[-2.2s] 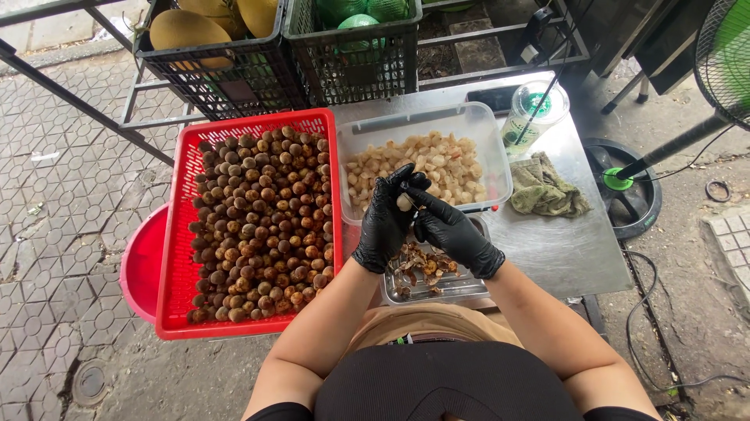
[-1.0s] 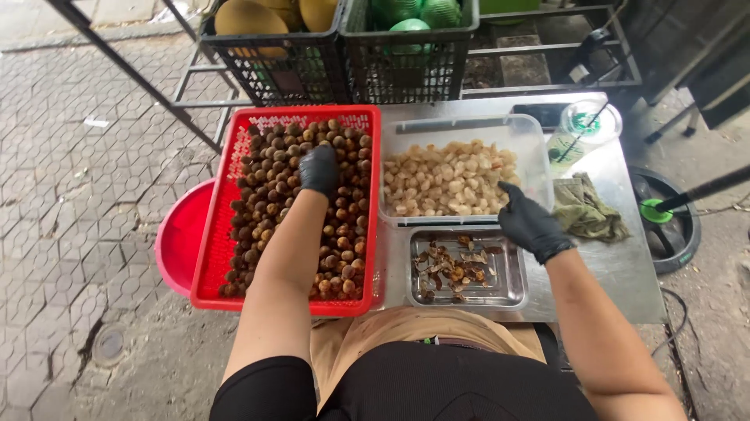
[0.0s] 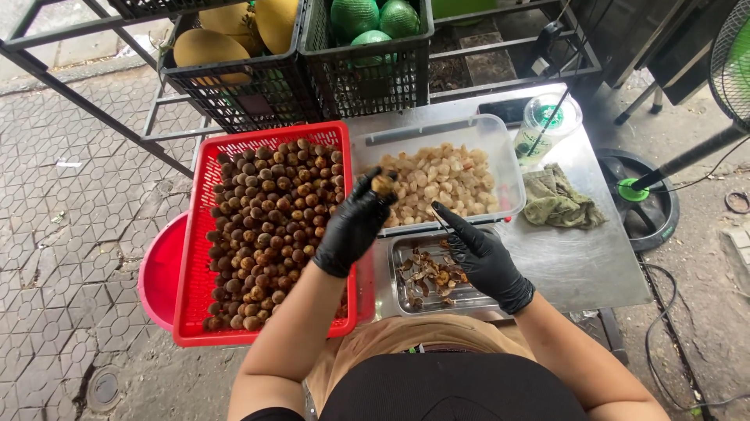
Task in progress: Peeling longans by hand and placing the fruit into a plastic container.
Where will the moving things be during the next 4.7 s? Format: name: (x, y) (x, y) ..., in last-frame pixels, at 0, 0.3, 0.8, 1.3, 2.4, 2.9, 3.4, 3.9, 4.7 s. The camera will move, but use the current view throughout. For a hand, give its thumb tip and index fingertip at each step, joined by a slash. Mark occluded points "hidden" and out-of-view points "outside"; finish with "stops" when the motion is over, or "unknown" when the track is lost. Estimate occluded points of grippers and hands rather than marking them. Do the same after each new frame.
small red-handled knife: (443, 222) (442, 238) (446, 231) (454, 237) (446, 229) (449, 231) (491, 203) (460, 208) (426, 211)
longan: (382, 185) (422, 220) (426, 222) (424, 217) (427, 214) (426, 212) (407, 196) (391, 189) (358, 205)
left hand: (373, 197)/(379, 167) (420, 232)/(419, 205) (425, 236)/(422, 211) (426, 234)/(423, 200) (424, 224)/(420, 199) (418, 219)/(421, 195) (395, 205)/(406, 187) (386, 199)/(385, 180) (349, 214)/(350, 198)
right hand: (449, 245)/(439, 206) (448, 253)/(440, 211) (447, 243)/(440, 215) (469, 266)/(457, 240) (448, 247)/(444, 204) (450, 232)/(438, 211) (495, 203)/(477, 180) (449, 217)/(448, 195) (428, 216)/(425, 214)

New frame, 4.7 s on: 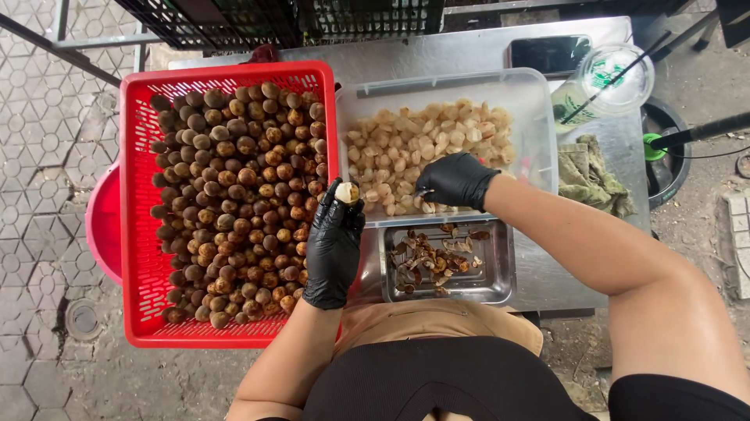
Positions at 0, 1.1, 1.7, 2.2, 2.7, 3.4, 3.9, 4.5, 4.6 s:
small red-handled knife: (424, 193) hidden hidden (476, 263) (460, 277) (470, 277) (487, 286) (463, 266) (460, 265)
longan: (347, 193) (428, 236) (437, 252) (436, 262) (441, 266) (447, 260) (446, 262) (440, 244) (445, 252)
left hand: (336, 206)/(337, 182) (418, 248)/(416, 216) (438, 267)/(447, 238) (437, 278)/(442, 237) (445, 282)/(436, 227) (444, 281)/(459, 249) (444, 278)/(453, 249) (433, 252)/(437, 224) (438, 257)/(444, 229)
right hand: (426, 200)/(422, 196) (444, 253)/(442, 231) (456, 252)/(454, 244) (472, 266)/(472, 244) (466, 289)/(456, 263) (473, 277)/(459, 253) (499, 269)/(482, 277) (466, 282)/(469, 244) (463, 280)/(462, 248)

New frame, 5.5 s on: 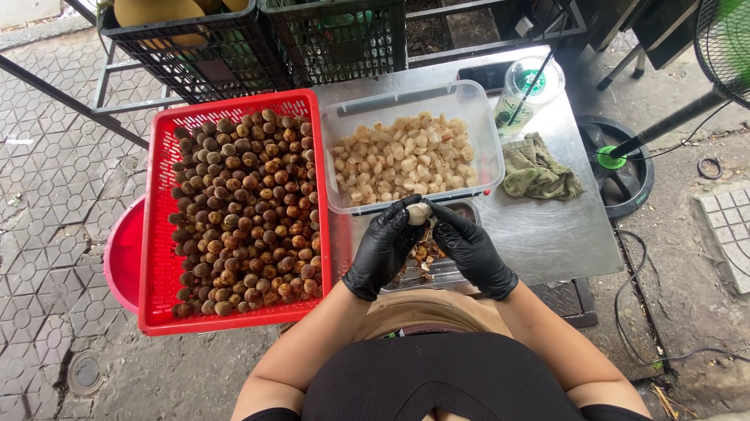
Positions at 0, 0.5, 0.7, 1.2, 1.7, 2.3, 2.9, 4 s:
small red-handled knife: (435, 222) (446, 236) (454, 242) (461, 227) (439, 231) (445, 233) (430, 210) hidden
longan: (418, 213) (421, 213) (426, 216) (408, 211) (418, 229) (407, 202) (414, 201) (371, 143)
left hand: (404, 211)/(417, 198) (420, 215)/(425, 195) (418, 216)/(428, 203) (401, 209)/(421, 192) (412, 224)/(427, 204) (397, 204)/(407, 186) (406, 206)/(413, 188) (377, 154)/(371, 130)
right hand: (439, 232)/(430, 205) (449, 228)/(432, 220) (459, 227)/(443, 231) (471, 241)/(459, 220) (449, 247)/(436, 219) (448, 244)/(445, 230) (440, 226)/(428, 194) (431, 152)/(420, 126)

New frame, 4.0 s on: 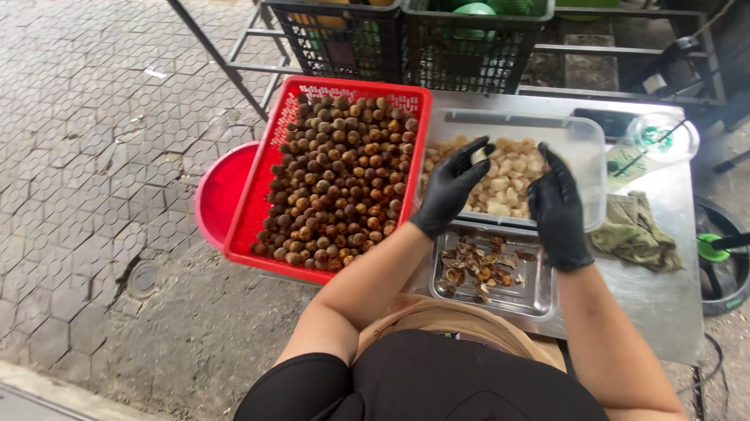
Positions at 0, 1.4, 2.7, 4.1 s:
small red-handled knife: hidden (518, 223) (526, 231) (516, 243)
left hand: (486, 165)/(485, 140) (356, 138)/(363, 126) (500, 240)/(503, 215) (508, 237)/(511, 212)
right hand: (542, 178)/(538, 149) (525, 235)/(519, 223) (527, 250)/(532, 221) (515, 271)/(511, 237)

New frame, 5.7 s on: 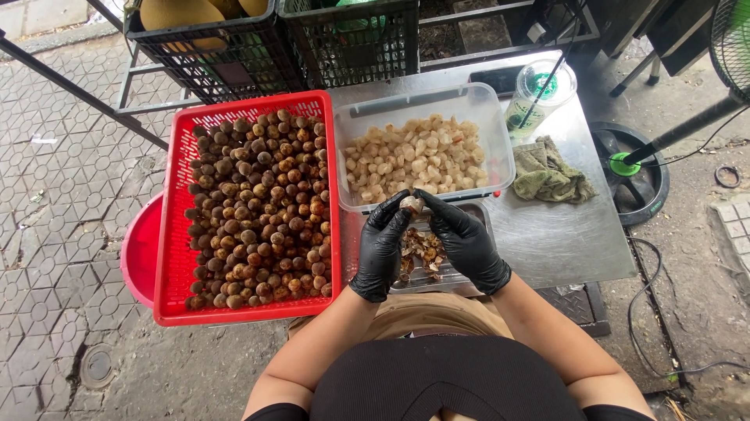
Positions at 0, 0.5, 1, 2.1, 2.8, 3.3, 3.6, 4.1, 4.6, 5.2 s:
small red-handled knife: (434, 211) (439, 214) (441, 215) (447, 234) (481, 234) (442, 223) (440, 227) (454, 237) (467, 247) (459, 239)
longan: (411, 206) (410, 213) (415, 205) (421, 208) (395, 210) (420, 220) (420, 222) (414, 224) (434, 224) (427, 229)
left hand: (405, 213)/(406, 194) (394, 216)/(421, 187) (410, 213)/(410, 193) (408, 210)/(423, 196) (393, 209)/(405, 192) (426, 234)/(411, 181) (428, 237)/(414, 184) (418, 229)/(418, 204) (433, 231)/(441, 212) (429, 234)/(437, 216)
right hand: (432, 223)/(423, 194) (449, 231)/(441, 207) (453, 238)/(443, 207) (454, 228)/(436, 209) (490, 214)/(478, 215) (448, 245)/(440, 213) (441, 244)/(434, 216) (440, 245)/(434, 221) (461, 224)/(455, 227) (461, 242)/(458, 230)

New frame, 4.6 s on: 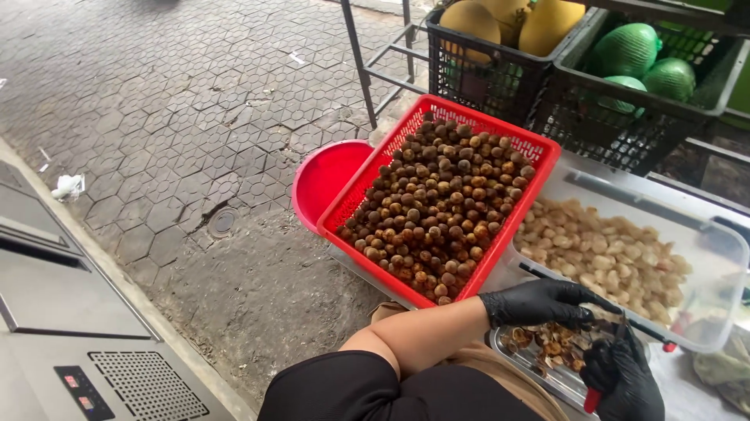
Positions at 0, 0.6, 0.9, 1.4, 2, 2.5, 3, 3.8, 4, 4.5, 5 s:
small red-handled knife: (609, 357) (587, 343) hidden hidden hidden (615, 323) hidden hidden hidden (624, 347) (624, 347)
longan: (589, 311) (579, 310) (574, 320) (588, 308) (583, 301) (588, 286) (598, 302) hidden hidden hidden hidden
left hand: (589, 316)/(606, 304) (582, 316)/(597, 306) (582, 338)/(605, 298) (594, 326)/(619, 289) (574, 292)/(587, 285) (579, 292)/(589, 273) (587, 308)/(593, 274) (554, 280)/(560, 253) (554, 333)/(568, 309) (578, 322)/(583, 321) (581, 304)/(592, 291)
right hand: (621, 331)/(610, 329) (591, 347)/(592, 334) (588, 349)/(592, 333) (601, 322)/(599, 311) (587, 325)/(589, 323) (616, 341)/(618, 309) (596, 315)/(607, 291) (555, 337)/(554, 313) (556, 326)/(559, 323) (591, 342)/(587, 333) (594, 346)/(595, 335)

